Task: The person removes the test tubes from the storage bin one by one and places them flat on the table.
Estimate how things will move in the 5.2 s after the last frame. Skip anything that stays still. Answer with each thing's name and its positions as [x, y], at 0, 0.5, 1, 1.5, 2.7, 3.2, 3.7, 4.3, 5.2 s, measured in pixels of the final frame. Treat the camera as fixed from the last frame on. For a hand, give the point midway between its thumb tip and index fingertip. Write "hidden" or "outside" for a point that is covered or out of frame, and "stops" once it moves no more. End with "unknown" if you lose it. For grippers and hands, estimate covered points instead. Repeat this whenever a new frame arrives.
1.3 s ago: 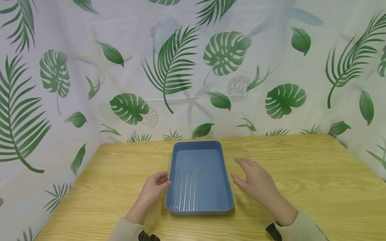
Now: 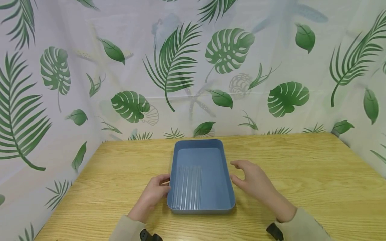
right hand: [233, 165] [229, 166] [220, 169] [215, 170] [207, 176] [207, 178] [207, 177] [204, 178] [202, 178]

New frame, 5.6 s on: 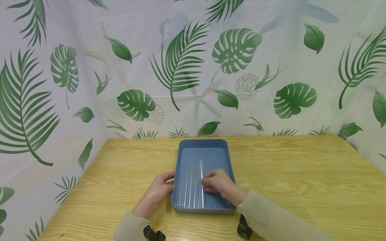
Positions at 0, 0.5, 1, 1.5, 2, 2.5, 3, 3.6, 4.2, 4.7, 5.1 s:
clear test tube: [202, 182] [204, 179] [214, 178] [224, 175] [234, 174] [241, 175] [240, 176] [238, 178] stops
right hand: [207, 175] [209, 171] [217, 169] [226, 166] [236, 165] [242, 166] [241, 168] [240, 171] stops

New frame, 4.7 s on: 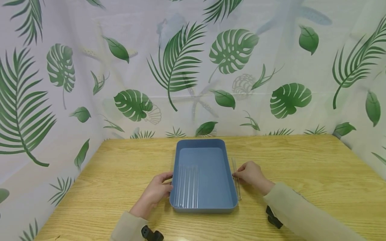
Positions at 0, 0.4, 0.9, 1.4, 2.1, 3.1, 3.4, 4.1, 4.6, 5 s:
right hand: [237, 171] [237, 172] [238, 172] [237, 172] [238, 173] [237, 172] [238, 172] [236, 164] [233, 162] [230, 163]

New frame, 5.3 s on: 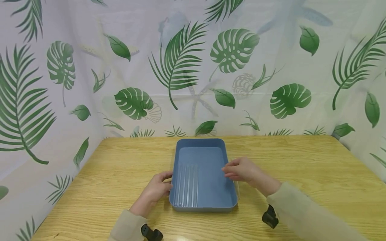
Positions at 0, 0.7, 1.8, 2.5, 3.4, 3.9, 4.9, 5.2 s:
right hand: [226, 165] [215, 173] [208, 177] [204, 177] [202, 178] stops

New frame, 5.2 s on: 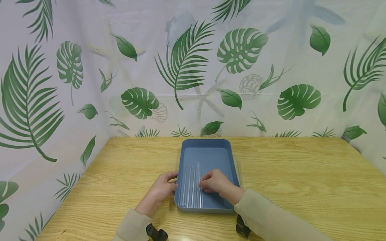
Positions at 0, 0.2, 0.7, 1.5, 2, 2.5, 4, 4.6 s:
clear test tube: [200, 184] [200, 184] [200, 184] [203, 180] [206, 176] [209, 176] [243, 175] [248, 177]
right hand: [205, 178] [205, 178] [205, 179] [208, 173] [211, 168] [213, 168] [243, 168] [248, 170]

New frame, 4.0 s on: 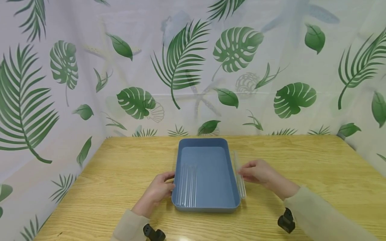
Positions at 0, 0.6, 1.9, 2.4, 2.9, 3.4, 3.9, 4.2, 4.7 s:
clear test tube: [240, 174] [245, 176] [245, 180] stops
right hand: [240, 167] [245, 168] [246, 173] [246, 173] [246, 173] [246, 173] [247, 172] stops

